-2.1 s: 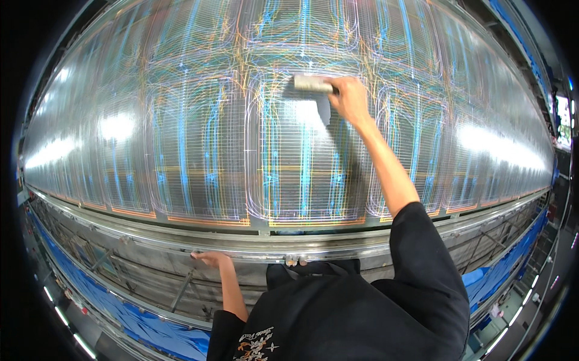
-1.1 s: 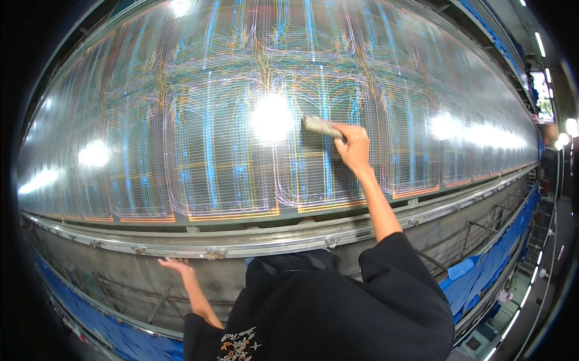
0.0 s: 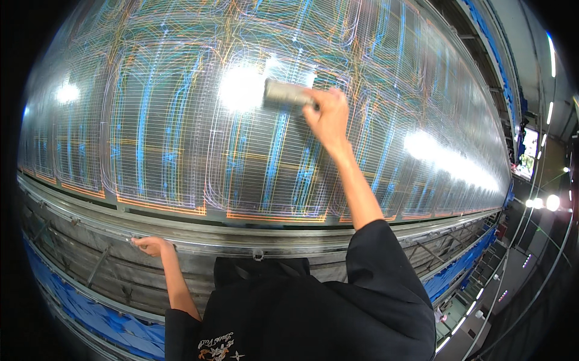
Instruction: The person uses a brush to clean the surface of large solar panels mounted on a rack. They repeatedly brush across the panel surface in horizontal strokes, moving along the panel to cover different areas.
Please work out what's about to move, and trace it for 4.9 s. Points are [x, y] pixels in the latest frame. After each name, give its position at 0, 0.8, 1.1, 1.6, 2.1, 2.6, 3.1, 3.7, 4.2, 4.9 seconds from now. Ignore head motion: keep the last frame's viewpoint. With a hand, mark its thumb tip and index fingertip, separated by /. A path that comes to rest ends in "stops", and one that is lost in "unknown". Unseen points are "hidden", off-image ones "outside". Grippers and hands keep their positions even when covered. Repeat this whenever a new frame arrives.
hand squeegee with red blade: [289, 96] [287, 52] [272, 139] [376, 187] [397, 110] [393, 132] [385, 164] [391, 171] [420, 205] [438, 150]
left hand: [132, 239]/[142, 242] [132, 236]/[141, 236] [133, 232]/[142, 233] [131, 235]/[135, 224] [230, 252]/[230, 243] [235, 257]/[239, 252] [234, 254]/[239, 251] [238, 248]/[246, 245] [227, 246]/[233, 239] [329, 255]/[312, 254]
right hand: [308, 105]/[305, 93] [303, 64]/[300, 54] [288, 149]/[283, 136] [382, 199]/[386, 190] [404, 119]/[404, 110] [400, 142]/[401, 133] [392, 170]/[391, 162] [398, 180]/[398, 171] [422, 213]/[425, 206] [435, 160]/[439, 152]

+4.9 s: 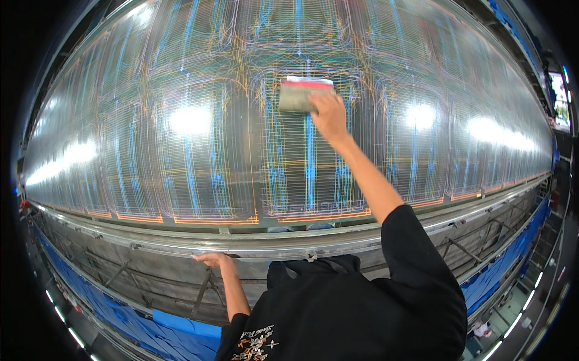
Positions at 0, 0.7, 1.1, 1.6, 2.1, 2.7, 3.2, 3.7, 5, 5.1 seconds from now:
hand squeegee with red blade: [306, 96] [298, 127] [320, 71] [333, 178] [418, 156] [411, 133] [408, 105] [423, 83] [473, 117] [471, 107]
left hand: [192, 256]/[198, 256] [195, 258]/[201, 259] [193, 254]/[199, 253] [195, 250]/[206, 251] [226, 255]/[230, 240] [288, 260]/[301, 256] [284, 261]/[297, 256] [284, 262]/[297, 254] [381, 249]/[368, 245] [386, 244]/[375, 241]
right hand: [313, 111]/[309, 97] [310, 141]/[304, 127] [334, 79]/[330, 68] [349, 187]/[346, 175] [426, 167]/[426, 157] [416, 145]/[415, 136] [416, 115]/[413, 105] [432, 93]/[427, 84] [477, 123]/[478, 116] [474, 117]/[474, 110]

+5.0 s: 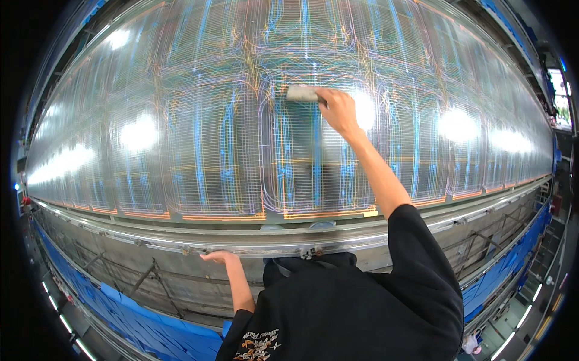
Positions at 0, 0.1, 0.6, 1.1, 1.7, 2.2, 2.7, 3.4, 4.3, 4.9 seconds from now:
hand squeegee with red blade: [306, 94] [308, 80] [308, 73] [315, 109] [323, 176] [416, 170] [413, 92] [409, 94] [424, 163] [472, 162]
left hand: [200, 256]/[205, 252] [198, 252]/[209, 249] [198, 251]/[214, 251] [197, 252]/[212, 253] [199, 250]/[214, 249] [207, 253]/[217, 244] [290, 256]/[293, 255] [293, 255]/[293, 258] [292, 253]/[300, 248] [314, 254]/[306, 243]
right hand: [323, 100]/[317, 90] [323, 93]/[317, 83] [324, 85]/[317, 76] [332, 117]/[326, 107] [339, 181]/[335, 171] [421, 183]/[423, 171] [422, 104]/[421, 95] [419, 103]/[416, 96] [432, 172]/[431, 163] [477, 171]/[477, 163]

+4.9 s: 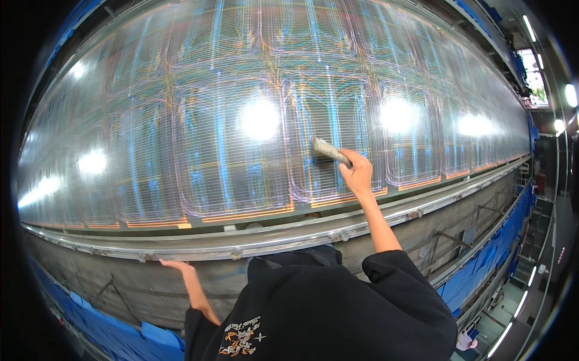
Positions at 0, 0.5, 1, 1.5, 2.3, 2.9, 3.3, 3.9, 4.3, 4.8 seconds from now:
hand squeegee with red blade: [331, 152] [325, 99] [323, 72] [339, 89] [401, 162] [412, 98] [412, 138] [414, 140] [419, 98] [440, 152]
left hand: [160, 258]/[168, 250] [221, 254]/[227, 259] [219, 253]/[231, 257] [219, 254]/[234, 259] [220, 247]/[227, 254] [327, 242]/[319, 242] [321, 246]/[319, 247] [326, 244]/[323, 249] [328, 241]/[326, 245] [318, 237]/[316, 242]
right hand: [342, 163]/[342, 150] [335, 113]/[331, 100] [336, 81]/[331, 73] [353, 97]/[346, 89] [409, 174]/[409, 163] [420, 106]/[418, 97] [416, 144]/[415, 135] [419, 144]/[416, 137] [424, 107]/[422, 99] [446, 161]/[447, 152]

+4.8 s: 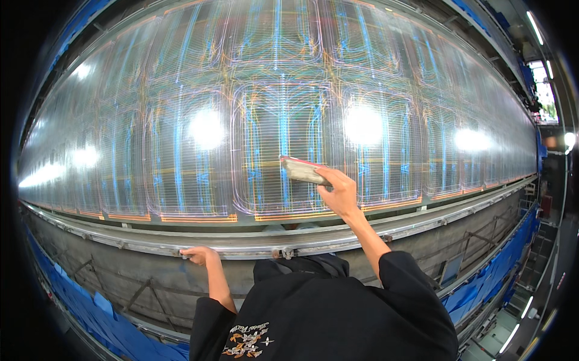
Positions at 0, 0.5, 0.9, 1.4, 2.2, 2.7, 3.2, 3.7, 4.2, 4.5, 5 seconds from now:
hand squeegee with red blade: [305, 171] [390, 151] [383, 106] [383, 129] [384, 138] [390, 144] [436, 163] [444, 114] [443, 138] [436, 111] [452, 109]
left hand: [179, 249]/[193, 254] [196, 258]/[201, 248] [270, 260]/[269, 257] [267, 261]/[272, 259] [268, 261]/[274, 264] [267, 257]/[273, 257] [262, 255]/[264, 251] [356, 252]/[348, 247] [361, 248]/[356, 249] [367, 244]/[360, 247] [367, 243]/[358, 248]
right hand: [321, 185]/[319, 170] [399, 163]/[400, 152] [385, 116]/[385, 106] [390, 136]/[387, 128] [396, 141]/[391, 132] [398, 150]/[395, 143] [443, 173]/[443, 164] [449, 122]/[449, 115] [448, 143]/[447, 136] [442, 118]/[440, 112] [458, 115]/[455, 111]

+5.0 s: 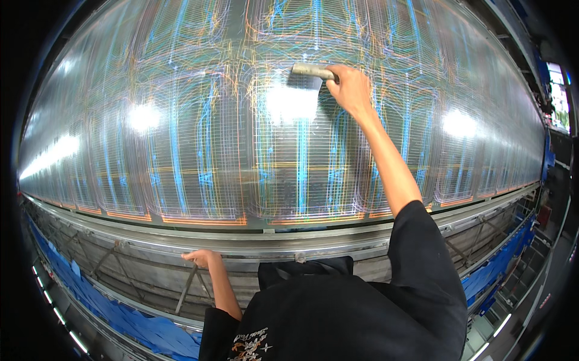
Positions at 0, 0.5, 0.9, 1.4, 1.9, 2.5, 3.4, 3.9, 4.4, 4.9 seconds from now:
hand squeegee with red blade: [314, 72] [305, 169] [383, 187] [410, 99] [406, 93] [414, 89] [405, 160] [459, 167] [466, 117] [463, 135]
left hand: [182, 256]/[193, 255] [181, 254]/[196, 250] [179, 252]/[193, 244] [267, 264]/[264, 255] [273, 260]/[283, 253] [276, 261]/[287, 255] [274, 258]/[282, 252] [271, 257]/[267, 250] [372, 252]/[357, 248] [374, 246]/[361, 249]
right hand: [330, 82]/[325, 75] [322, 179]/[317, 165] [394, 201]/[396, 186] [414, 117]/[415, 104] [416, 104]/[411, 92] [420, 103]/[417, 92] [413, 168]/[410, 158] [464, 175]/[464, 166] [467, 125]/[468, 118] [465, 143]/[465, 134]

